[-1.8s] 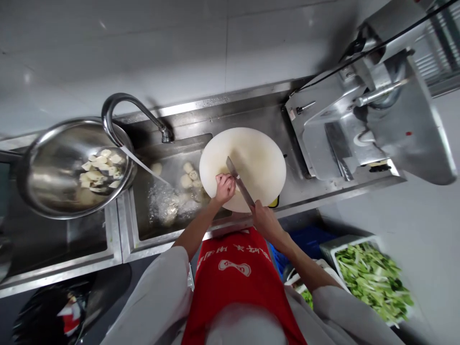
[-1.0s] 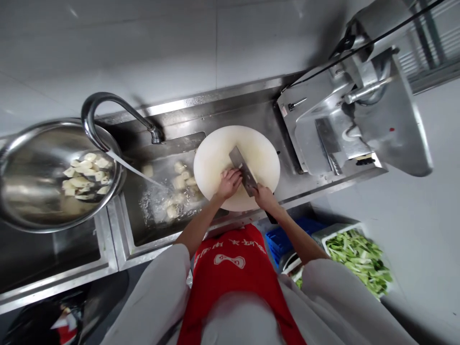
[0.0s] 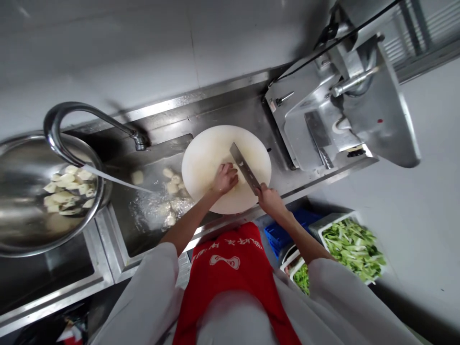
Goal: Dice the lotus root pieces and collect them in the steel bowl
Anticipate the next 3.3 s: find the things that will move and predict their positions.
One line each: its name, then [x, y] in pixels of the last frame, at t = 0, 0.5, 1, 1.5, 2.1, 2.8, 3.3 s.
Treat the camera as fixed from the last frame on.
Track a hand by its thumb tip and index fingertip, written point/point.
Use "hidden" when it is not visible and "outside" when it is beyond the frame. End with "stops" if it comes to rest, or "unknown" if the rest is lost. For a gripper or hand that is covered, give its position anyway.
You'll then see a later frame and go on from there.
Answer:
steel cleaver: [246, 170] [265, 172] [249, 151] [271, 179] [242, 178] [230, 171] [221, 172]
peeled lotus root piece: [227, 173] [239, 165] [241, 166] [232, 179] [226, 180] [219, 180] hidden
left hand: [236, 177]/[237, 173] [254, 162]/[252, 158] [251, 167]/[252, 171] [234, 190]/[248, 174] [227, 182]/[217, 167] [215, 184]/[206, 172] unknown
right hand: [258, 189]/[262, 189] [272, 191]/[274, 192] [258, 176]/[258, 178] [276, 198]/[276, 201] [249, 204]/[250, 203] [237, 197]/[239, 198] [229, 193]/[232, 194]

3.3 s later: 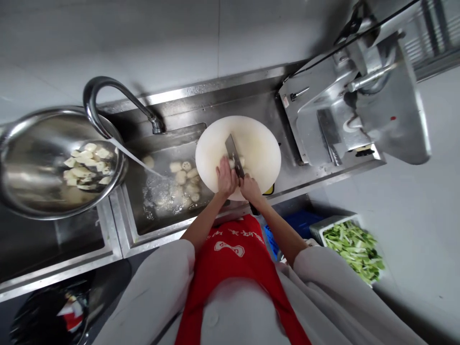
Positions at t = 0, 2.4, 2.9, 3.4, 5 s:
steel cleaver: [235, 158] [176, 175] [239, 176] [242, 174] [227, 166]
peeled lotus root piece: hidden [50, 185] [85, 174] hidden hidden
small lotus root chunk: hidden hidden hidden [92, 172] [220, 175]
right hand: [242, 179]/[243, 180] [183, 197]/[192, 197] [242, 192]/[245, 195] [242, 191]/[247, 192] [236, 187]/[237, 187]

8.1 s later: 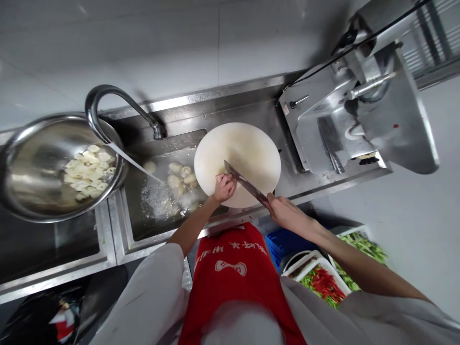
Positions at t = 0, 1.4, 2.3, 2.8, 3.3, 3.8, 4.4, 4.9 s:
steel cleaver: [246, 185] [237, 161] [233, 151] [283, 170] [265, 184] [253, 187] [243, 180] [237, 178]
peeled lotus root piece: [226, 179] [231, 175] [236, 167] [241, 161] [228, 150] stops
lotus root half: hidden [247, 163] [247, 163] [247, 163] [251, 174] [241, 183] [235, 183] [230, 185]
left hand: [234, 184]/[236, 182] [237, 178]/[239, 176] [241, 167]/[241, 162] [238, 169]/[250, 156] [236, 181]/[244, 167] [242, 185]/[241, 181] [239, 186]/[240, 185] [237, 188]/[238, 187]
right hand: [265, 204]/[267, 204] [249, 176]/[251, 178] [251, 163]/[253, 164] [290, 190]/[291, 192] [276, 206]/[277, 209] [268, 211]/[267, 210] [256, 199]/[257, 200] [250, 198]/[252, 198]

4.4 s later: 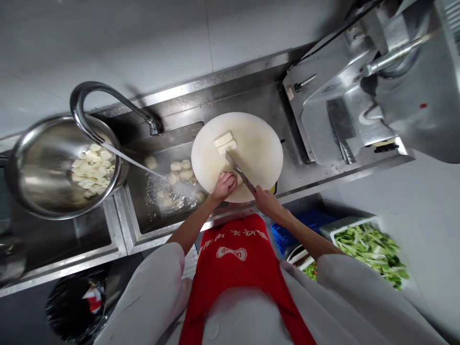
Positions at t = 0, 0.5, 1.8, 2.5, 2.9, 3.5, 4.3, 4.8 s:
steel cleaver: [241, 173] [234, 172] [222, 175] [217, 186] [226, 185] [241, 174] [229, 169] [217, 161]
peeled lotus root piece: [225, 143] [225, 143] [225, 143] [225, 143] [214, 137] [210, 167] [214, 172] [214, 171]
lotus root half: [231, 178] [227, 180] [233, 180] [249, 167] stops
left hand: [237, 180]/[238, 179] [234, 182]/[237, 181] [227, 189]/[231, 185] [222, 134]/[217, 123] [221, 144]/[218, 136] [214, 173]/[209, 164] [220, 174]/[220, 169] [219, 174]/[222, 172]
right hand: [254, 194]/[256, 194] [249, 193]/[251, 193] [237, 195]/[241, 195] [234, 205]/[237, 204] [243, 206]/[245, 205] [251, 194]/[254, 195] [241, 192]/[243, 192] [231, 183]/[232, 183]

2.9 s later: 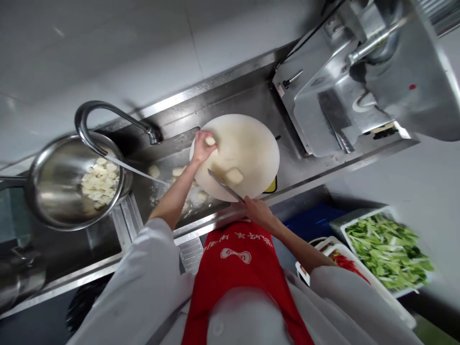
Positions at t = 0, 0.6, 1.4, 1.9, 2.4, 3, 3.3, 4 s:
steel cleaver: [226, 186] [239, 174] [226, 170] [215, 163] [208, 161] [205, 162] [200, 162] [198, 164]
peeled lotus root piece: [210, 141] [208, 170] [213, 174] [213, 173] [209, 173] [205, 177] stops
left hand: [217, 147]/[213, 139] [213, 175]/[207, 167] [218, 175]/[218, 171] [218, 176]/[221, 173] [216, 178]/[219, 175] [211, 181]/[214, 179] [211, 181]/[215, 179] [208, 183]/[212, 181]
right hand: [244, 204]/[246, 204] [250, 192]/[254, 193] [240, 191]/[243, 191] [230, 183]/[231, 184] [224, 181]/[227, 182] [218, 180]/[222, 180] [217, 183]/[220, 183] [212, 183]/[216, 183]

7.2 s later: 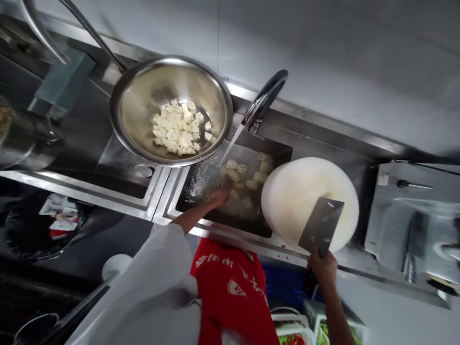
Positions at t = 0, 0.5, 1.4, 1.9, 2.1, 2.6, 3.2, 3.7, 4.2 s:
steel cleaver: [321, 228] [323, 229] [321, 226] [326, 236] [327, 232] [306, 201] [314, 216] [313, 201] [331, 213]
peeled lotus root piece: hidden [227, 194] [310, 218] [297, 210] [296, 211] [301, 213] [300, 212] [300, 213] [312, 210]
right hand: [313, 247]/[313, 256] [314, 246]/[315, 257] [323, 253]/[321, 252] [339, 277]/[338, 274] [342, 273]/[338, 272] [312, 231]/[309, 230] [325, 250]/[321, 250] [321, 229]/[318, 227] [343, 243]/[340, 243]

